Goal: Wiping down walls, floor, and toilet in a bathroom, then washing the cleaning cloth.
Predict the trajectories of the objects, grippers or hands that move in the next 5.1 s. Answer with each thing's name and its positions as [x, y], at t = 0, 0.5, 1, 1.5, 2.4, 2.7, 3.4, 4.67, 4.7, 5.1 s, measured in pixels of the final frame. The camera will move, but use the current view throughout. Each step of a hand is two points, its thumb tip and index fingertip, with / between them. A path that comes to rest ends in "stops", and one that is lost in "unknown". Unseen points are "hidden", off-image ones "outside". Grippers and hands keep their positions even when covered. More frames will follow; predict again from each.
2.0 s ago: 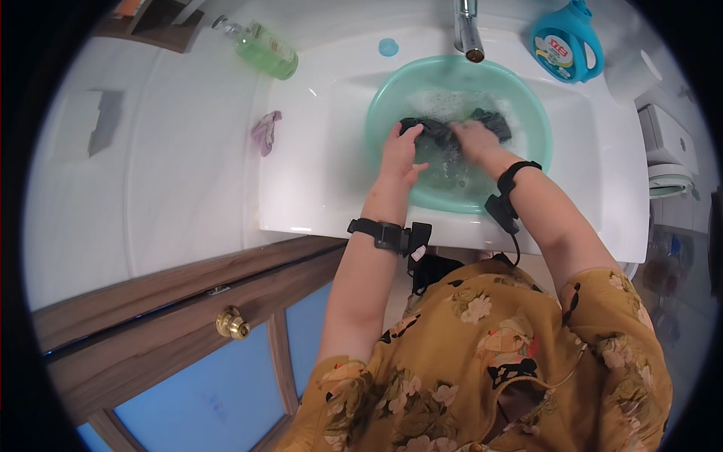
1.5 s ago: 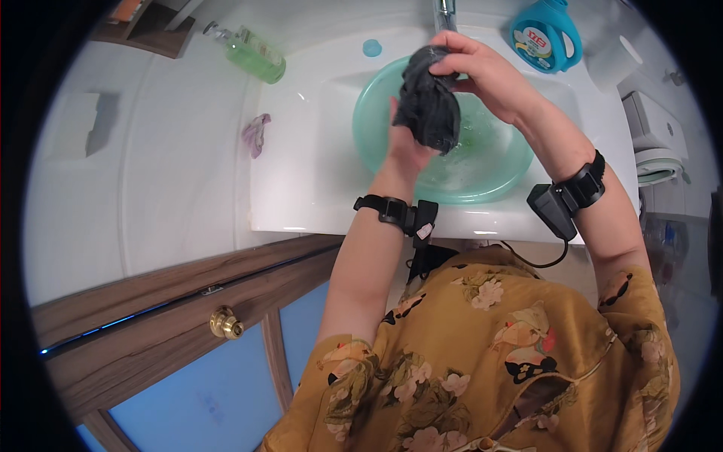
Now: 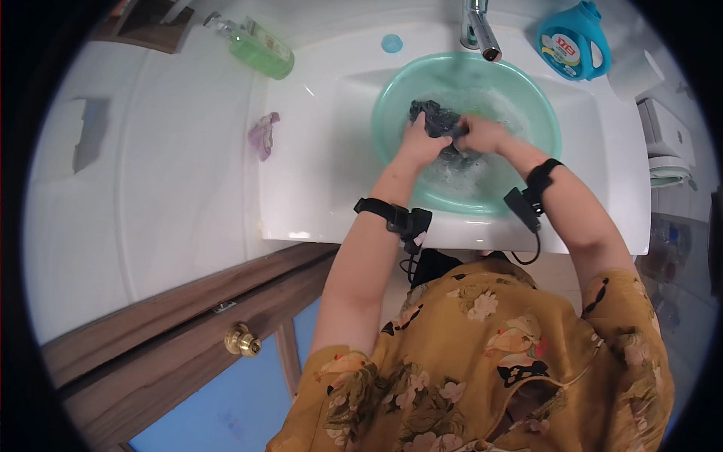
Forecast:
dark gray cleaning cloth: [443, 124] [444, 87] [444, 132] [449, 83] [477, 108] [476, 115] [502, 103] [484, 93] [482, 93] [479, 110]
left hand: [445, 141]/[418, 111] [449, 113]/[387, 86] [440, 141]/[394, 119] [468, 114]/[433, 82] [457, 94]/[453, 81] [467, 85]/[447, 89] [468, 122]/[507, 81] [468, 105]/[466, 83] [470, 108]/[467, 84] [466, 130]/[448, 99]
right hand: [473, 142]/[472, 130] [447, 60]/[430, 28] [480, 130]/[470, 126] [464, 78]/[434, 48] [505, 84]/[477, 89] [479, 133]/[474, 97] [505, 95]/[493, 105] [492, 107]/[486, 76] [493, 107]/[486, 76] [502, 115]/[495, 91]

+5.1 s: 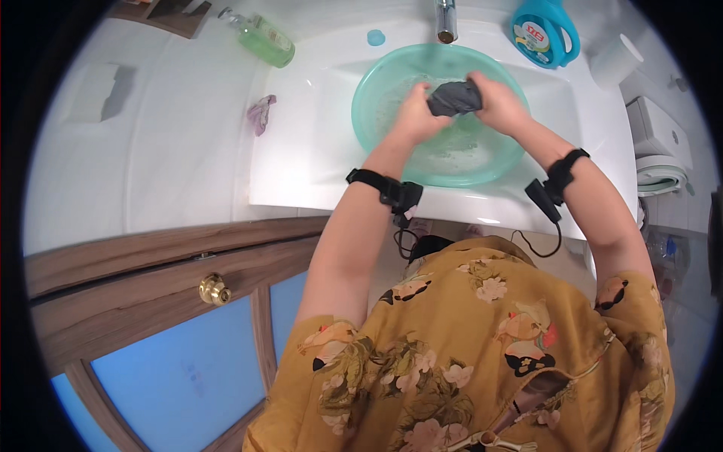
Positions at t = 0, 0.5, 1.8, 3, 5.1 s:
dark gray cleaning cloth: [454, 98] [517, 117] [551, 36] [528, 131] [457, 136]
mint green plastic basin: [441, 116] [441, 114] [530, 128] [445, 116] [435, 121]
left hand: [440, 117]/[425, 88] [379, 140]/[367, 136] [481, 180]/[481, 183] [392, 143]/[361, 117] [337, 236]/[325, 222]
right hand: [477, 104]/[470, 80] [514, 133]/[518, 119] [586, 67]/[573, 35] [541, 154]/[549, 128] [553, 137]/[548, 130]

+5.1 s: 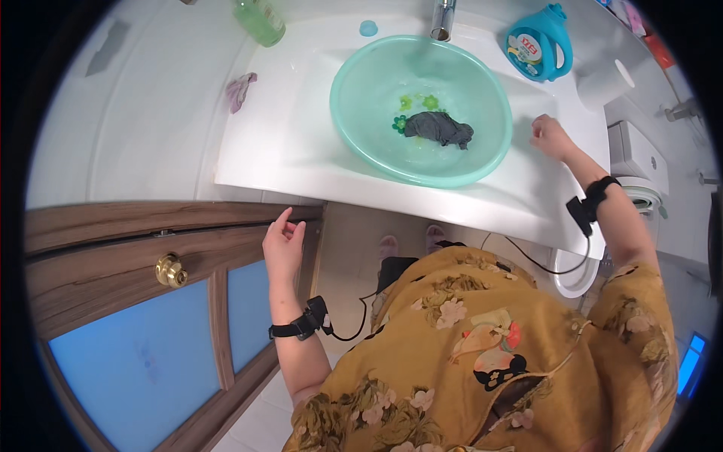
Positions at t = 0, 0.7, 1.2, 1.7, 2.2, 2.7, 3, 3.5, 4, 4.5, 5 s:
wooden door with frosted panes and brass knob: [145, 322] [145, 322] [145, 322] [145, 322] [145, 322] [145, 322] [145, 322] [145, 322] [145, 322] [152, 355] [186, 444]
left hand: [301, 224]/[290, 209] [302, 246]/[293, 228] [313, 209]/[303, 187] [329, 221]/[319, 200] [383, 144]/[380, 134] [415, 54]/[440, 61] [447, 56]/[453, 64] [402, 94]/[395, 63] [190, 231]/[183, 227] [194, 260]/[181, 257] [349, 256]/[301, 239]
right hand: [539, 142]/[535, 134] [510, 117]/[495, 111] [525, 105]/[511, 76] outside [457, 52]/[444, 50] [435, 50]/[429, 44] [437, 79]/[439, 80] [460, 88]/[457, 77] [475, 138]/[464, 119] [463, 117]/[451, 100] [457, 115]/[442, 93]

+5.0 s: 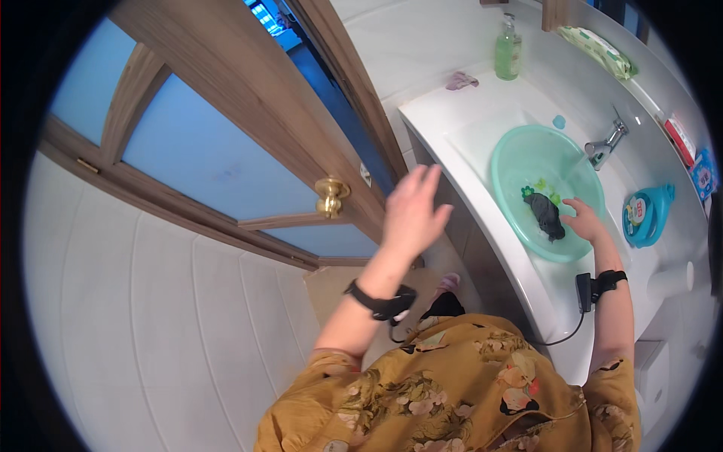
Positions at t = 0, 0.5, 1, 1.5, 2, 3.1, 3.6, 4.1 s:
wooden door with frosted panes and brass knob: [220, 158] [167, 304] [167, 304] [167, 304] [167, 304] [167, 304] hidden hidden
left hand: [445, 206]/[436, 167] [538, 218]/[536, 188] [539, 214]/[545, 193] [541, 194]/[552, 174] [521, 142]/[523, 143] unknown
right hand: [563, 218]/[566, 200] [556, 213]/[552, 201] [582, 200]/[577, 186] [572, 206]/[572, 194] [561, 189]/[567, 184] unknown

